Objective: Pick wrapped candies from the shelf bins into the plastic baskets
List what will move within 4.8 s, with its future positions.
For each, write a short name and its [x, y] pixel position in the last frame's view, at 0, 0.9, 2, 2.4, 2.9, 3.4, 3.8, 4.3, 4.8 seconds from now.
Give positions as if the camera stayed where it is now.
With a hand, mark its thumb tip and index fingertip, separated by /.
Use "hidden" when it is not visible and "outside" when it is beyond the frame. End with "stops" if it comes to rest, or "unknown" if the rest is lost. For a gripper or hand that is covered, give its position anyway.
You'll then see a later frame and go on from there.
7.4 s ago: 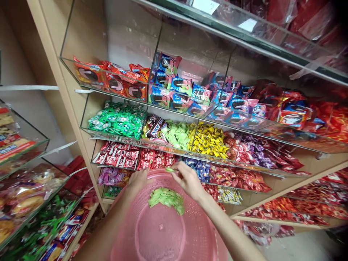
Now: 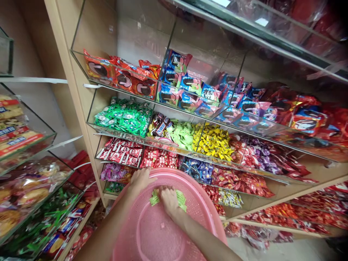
light green wrapped candy: hidden hidden hidden hidden [189, 135] [169, 172] [169, 183] hidden hidden
right hand: [162, 190]/[160, 191] [161, 191]/[161, 191] [181, 147]/[181, 144] [182, 141]/[185, 143] [186, 136]/[187, 139] [170, 172]/[167, 172] [167, 183]/[166, 184] [166, 186]/[164, 188] [165, 189]/[164, 190]

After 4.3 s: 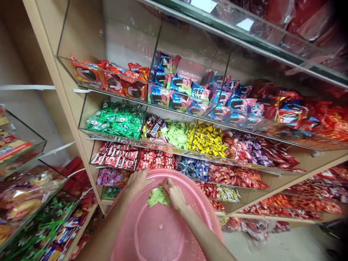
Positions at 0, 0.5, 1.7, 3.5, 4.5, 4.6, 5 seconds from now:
right hand: [164, 187]/[162, 189] [163, 190]/[161, 191] [172, 168]/[172, 170] [159, 194]/[156, 191] [156, 191]/[158, 192] [157, 190]/[158, 191] [155, 192]/[157, 191]

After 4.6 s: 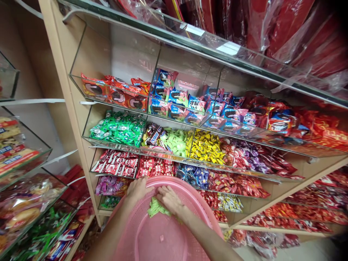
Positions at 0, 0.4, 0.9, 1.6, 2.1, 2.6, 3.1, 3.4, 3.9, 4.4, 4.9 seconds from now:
light green wrapped candy: hidden hidden hidden [176, 165] [159, 208] hidden hidden hidden hidden hidden hidden
right hand: [157, 199]/[158, 200] [154, 201]/[156, 200] [180, 152]/[183, 152] [181, 166]/[179, 168] [159, 202]/[160, 204] [161, 200]/[159, 201] [159, 197]/[160, 198] [156, 203]/[156, 207] [152, 200]/[153, 197] [151, 197]/[154, 194] [185, 180]/[185, 184]

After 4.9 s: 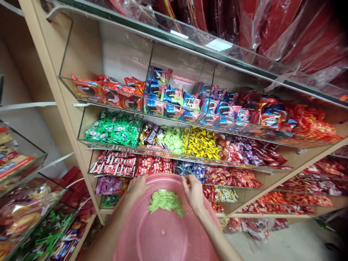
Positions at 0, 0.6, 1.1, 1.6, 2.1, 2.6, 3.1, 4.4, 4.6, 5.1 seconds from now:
pink plastic basket: [166, 228] [168, 222] [166, 221] [158, 221] [163, 220] [164, 217] [163, 218] stops
left hand: [152, 183]/[146, 178] [153, 183]/[146, 177] [151, 186]/[143, 181] [146, 185]/[139, 179] stops
right hand: [183, 176]/[183, 180] [190, 185]/[191, 181] [189, 189]/[189, 183] [184, 191]/[186, 185] [186, 190]/[186, 182] [182, 149]/[177, 145] [173, 140]/[171, 137] [169, 145]/[166, 139] [172, 148]/[168, 141] [172, 147]/[171, 150]

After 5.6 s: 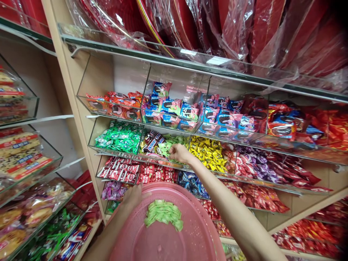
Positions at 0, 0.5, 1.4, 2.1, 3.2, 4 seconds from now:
light green wrapped candy: hidden [170, 154] [169, 188] [166, 197] hidden hidden
right hand: [170, 158]/[170, 154] [170, 161]/[171, 156] [172, 195]/[171, 189] [171, 197]/[168, 196] [178, 204]/[175, 206] [172, 194]/[172, 195]

